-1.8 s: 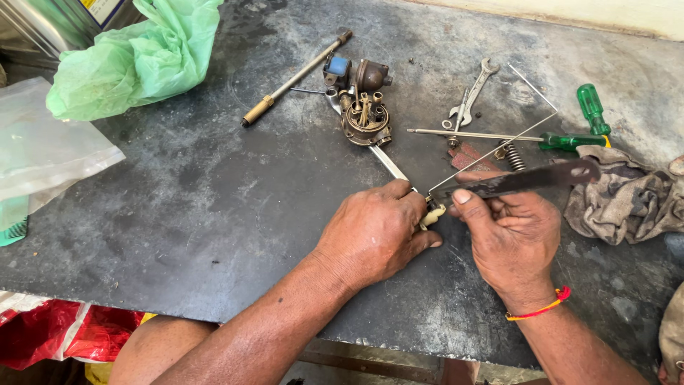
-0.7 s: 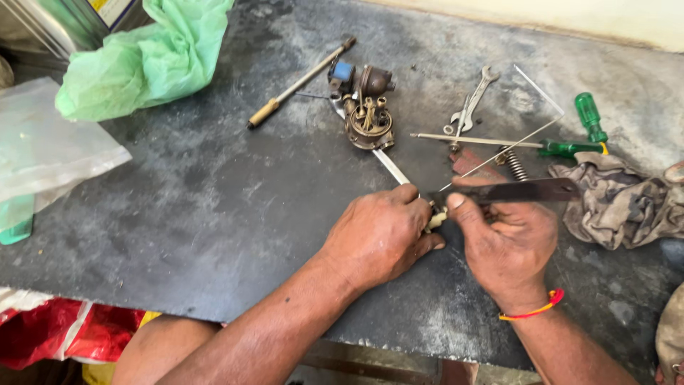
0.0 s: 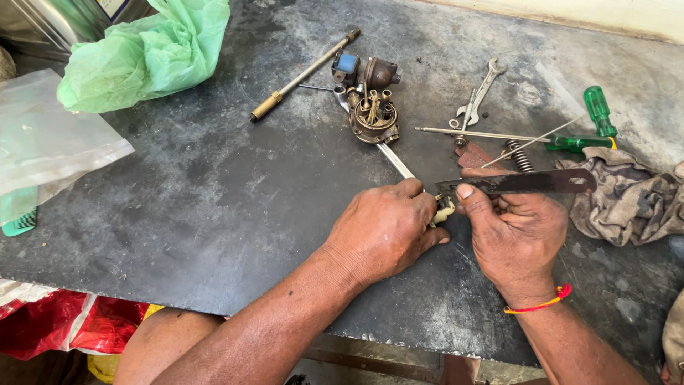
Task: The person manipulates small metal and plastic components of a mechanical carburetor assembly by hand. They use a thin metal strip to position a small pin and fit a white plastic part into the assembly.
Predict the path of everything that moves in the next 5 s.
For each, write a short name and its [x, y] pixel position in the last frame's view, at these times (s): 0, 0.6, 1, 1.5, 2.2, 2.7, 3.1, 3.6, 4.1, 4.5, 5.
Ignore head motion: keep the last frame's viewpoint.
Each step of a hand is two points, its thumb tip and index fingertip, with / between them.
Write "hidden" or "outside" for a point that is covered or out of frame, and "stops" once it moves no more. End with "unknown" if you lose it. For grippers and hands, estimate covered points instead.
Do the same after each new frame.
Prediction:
dark flat hacksaw blade strip: [518, 183] [518, 181] [520, 180] [516, 177] [518, 176] [512, 179] [518, 174] [532, 170] [543, 172] [513, 175] [510, 164]
left hand: [444, 244]/[421, 219] [444, 244]/[420, 219] [446, 243]/[424, 219] [446, 245]/[422, 221] [445, 244]/[420, 221] [445, 243]/[422, 220] [445, 244]/[420, 220] [443, 242]/[430, 209] [442, 241]/[419, 221] stops
right hand: [464, 188]/[469, 169] [465, 189]/[468, 172] [469, 188]/[471, 167] [466, 191]/[467, 179] [466, 188]/[468, 175] [461, 193]/[461, 182] [466, 189]/[468, 176] [475, 187]/[477, 172] [479, 192]/[481, 176] [460, 193]/[460, 183] [459, 196]/[454, 186]

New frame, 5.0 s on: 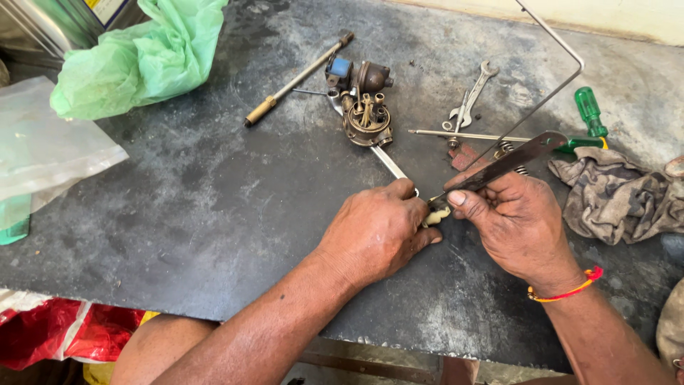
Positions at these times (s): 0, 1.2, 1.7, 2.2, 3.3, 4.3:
dark flat hacksaw blade strip: [502, 166] [535, 165] [498, 175] [465, 175] [574, 127] [532, 158]
white plastic part with bent wire rod: [436, 215] [438, 214] [433, 216] [430, 213] [434, 214] [416, 210]
left hand: [437, 241]/[415, 222] [431, 234]/[415, 221] [422, 236]/[410, 218] [421, 234]/[407, 218] [425, 231]/[413, 217] [413, 227]/[408, 198]
right hand: [453, 198]/[448, 188] [480, 192]/[477, 180] [453, 202]/[455, 188] [444, 192]/[447, 175] [533, 169]/[537, 139] [504, 180]/[520, 151]

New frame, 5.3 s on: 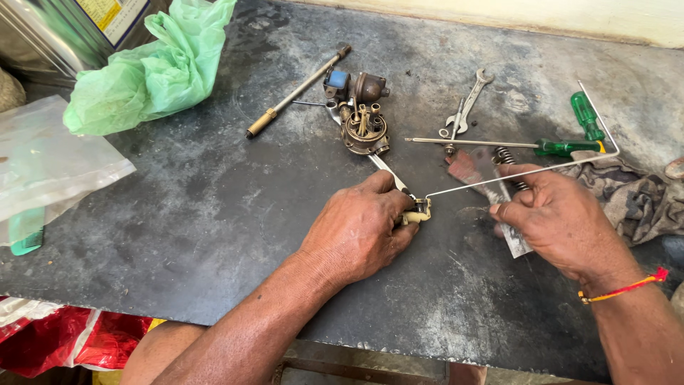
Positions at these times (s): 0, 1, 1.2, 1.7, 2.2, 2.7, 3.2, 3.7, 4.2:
dark flat hacksaw blade strip: [503, 209] [572, 173] [587, 151] [510, 185] [504, 182] [517, 174] [495, 178] [492, 177] [490, 174]
reddish-brown sandpaper piece: [471, 174] [436, 178] stops
left hand: [413, 228]/[408, 211] [420, 232]/[408, 217] [421, 231]/[407, 218] [422, 233]/[410, 217] [421, 238]/[407, 219] stops
right hand: [495, 212]/[489, 178] [585, 188]/[551, 162] [566, 154]/[560, 148] [508, 165]/[519, 154] [476, 197]/[484, 191] [452, 193]/[450, 186] [442, 191]/[439, 178] stops

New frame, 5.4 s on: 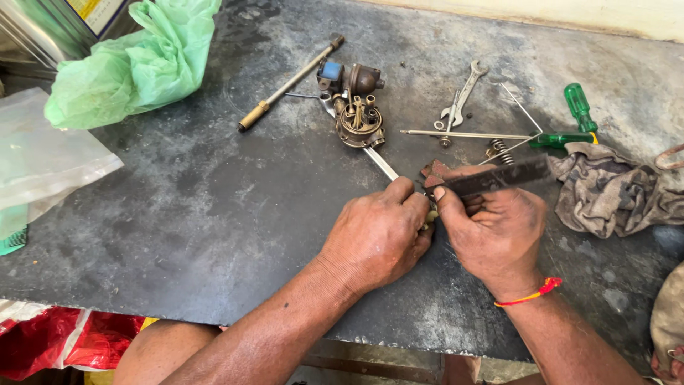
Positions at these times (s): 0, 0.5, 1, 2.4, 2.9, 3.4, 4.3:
dark flat hacksaw blade strip: [489, 179] [520, 172] [525, 179] [512, 167] [610, 187] [493, 171] [546, 148]
left hand: [424, 237]/[416, 212] [420, 235]/[413, 210] [420, 233]/[413, 208] [424, 233]/[407, 222] [427, 228]/[410, 220] [428, 231]/[407, 222] [434, 230]/[417, 222]
right hand: [442, 186]/[446, 178] [462, 180]/[463, 167] [458, 178]/[458, 168] [487, 182]/[524, 107] [582, 198]/[532, 147] [470, 201]/[462, 200] [494, 183]/[488, 177]

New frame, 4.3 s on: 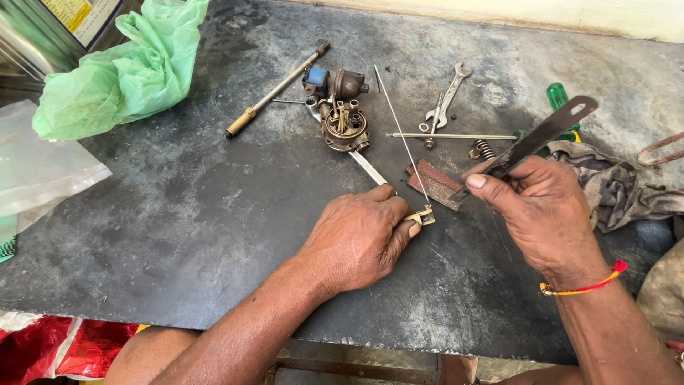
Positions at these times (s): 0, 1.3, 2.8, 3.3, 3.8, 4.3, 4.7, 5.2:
dark flat hacksaw blade strip: [524, 148] [492, 179] [494, 240] [493, 231] [498, 229] [500, 229] [498, 218] [502, 224]
right hand: [475, 183]/[470, 177] [447, 206]/[447, 196] [440, 220]/[445, 212] [438, 224]/[438, 212] [445, 220]/[442, 211] stops

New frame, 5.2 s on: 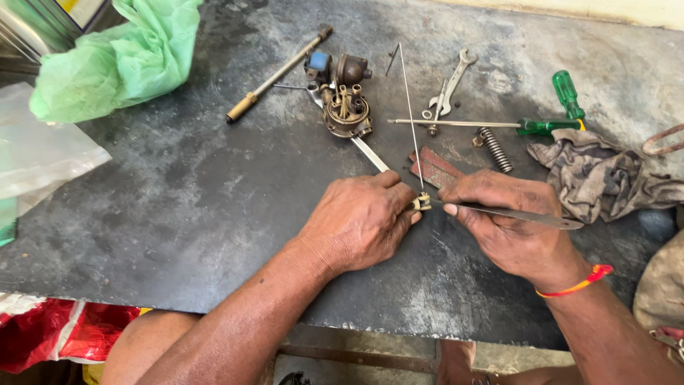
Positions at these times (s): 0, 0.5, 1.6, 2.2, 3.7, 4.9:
dark flat hacksaw blade strip: [507, 213] [504, 205] [500, 213] [514, 203] [502, 234] [549, 178]
white plastic part with bent wire rod: [421, 202] [423, 204] [424, 209] [424, 206] [423, 204] [407, 172]
left hand: [418, 219]/[402, 205] [418, 221]/[408, 205] [420, 225]/[412, 208] [420, 224]/[406, 209] [420, 222]/[406, 208] [415, 191]/[405, 164]
right hand: [452, 209]/[450, 198] [452, 206]/[454, 198] [449, 221]/[446, 208] [459, 210]/[459, 201] [450, 215]/[450, 205] [471, 180]/[474, 161]

